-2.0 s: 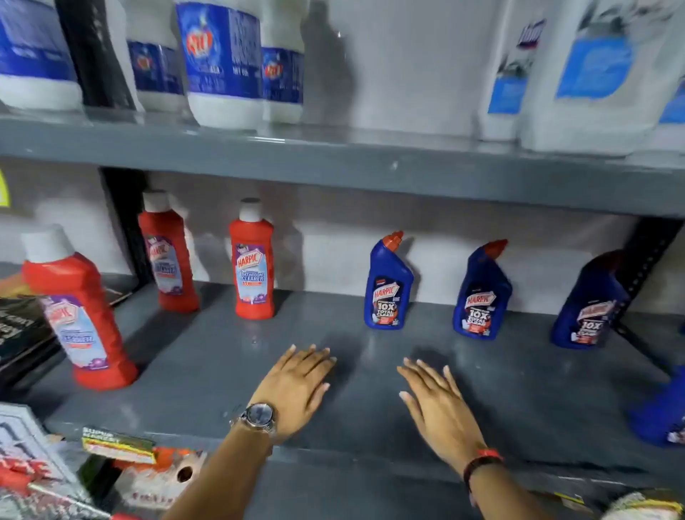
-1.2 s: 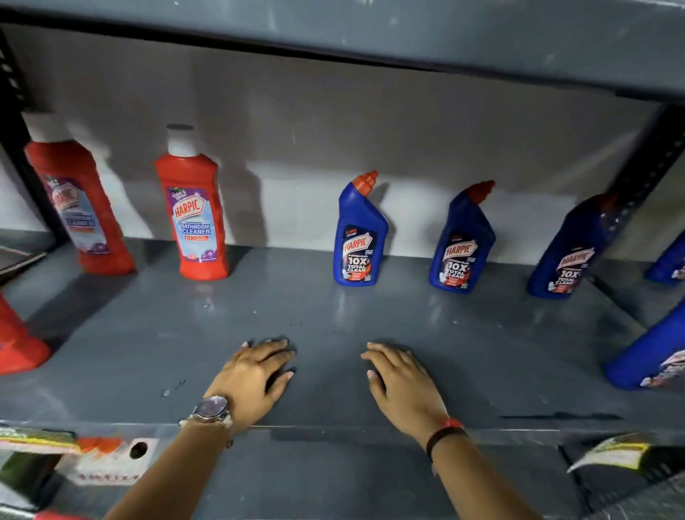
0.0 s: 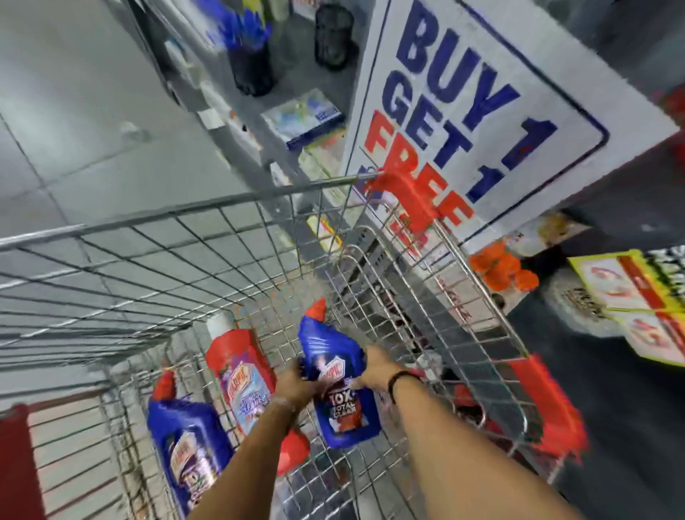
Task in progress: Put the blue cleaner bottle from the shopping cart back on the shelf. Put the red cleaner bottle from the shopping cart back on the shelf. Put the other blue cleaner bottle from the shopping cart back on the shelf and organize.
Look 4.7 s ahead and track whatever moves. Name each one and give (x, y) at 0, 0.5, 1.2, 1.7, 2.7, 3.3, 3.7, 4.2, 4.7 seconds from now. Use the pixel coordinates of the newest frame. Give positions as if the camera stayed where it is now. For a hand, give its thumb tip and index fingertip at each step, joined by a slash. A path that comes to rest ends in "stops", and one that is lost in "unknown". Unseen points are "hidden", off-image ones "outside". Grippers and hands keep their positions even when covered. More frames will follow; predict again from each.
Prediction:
blue Harpic cleaner bottle: (336, 377) (519, 351) hidden hidden hidden hidden hidden hidden hidden
red Harpic cleaner bottle: (253, 395) (253, 395) (253, 395) (253, 395) (274, 366) hidden hidden outside outside
blue Harpic cleaner bottle: (189, 448) (189, 448) (189, 448) (189, 448) (189, 448) (189, 448) (189, 448) (189, 448) (181, 464)
left hand: (336, 381)/(321, 369) (539, 406)/(487, 321) unknown
right hand: (343, 392)/(353, 367) (529, 395)/(543, 308) unknown

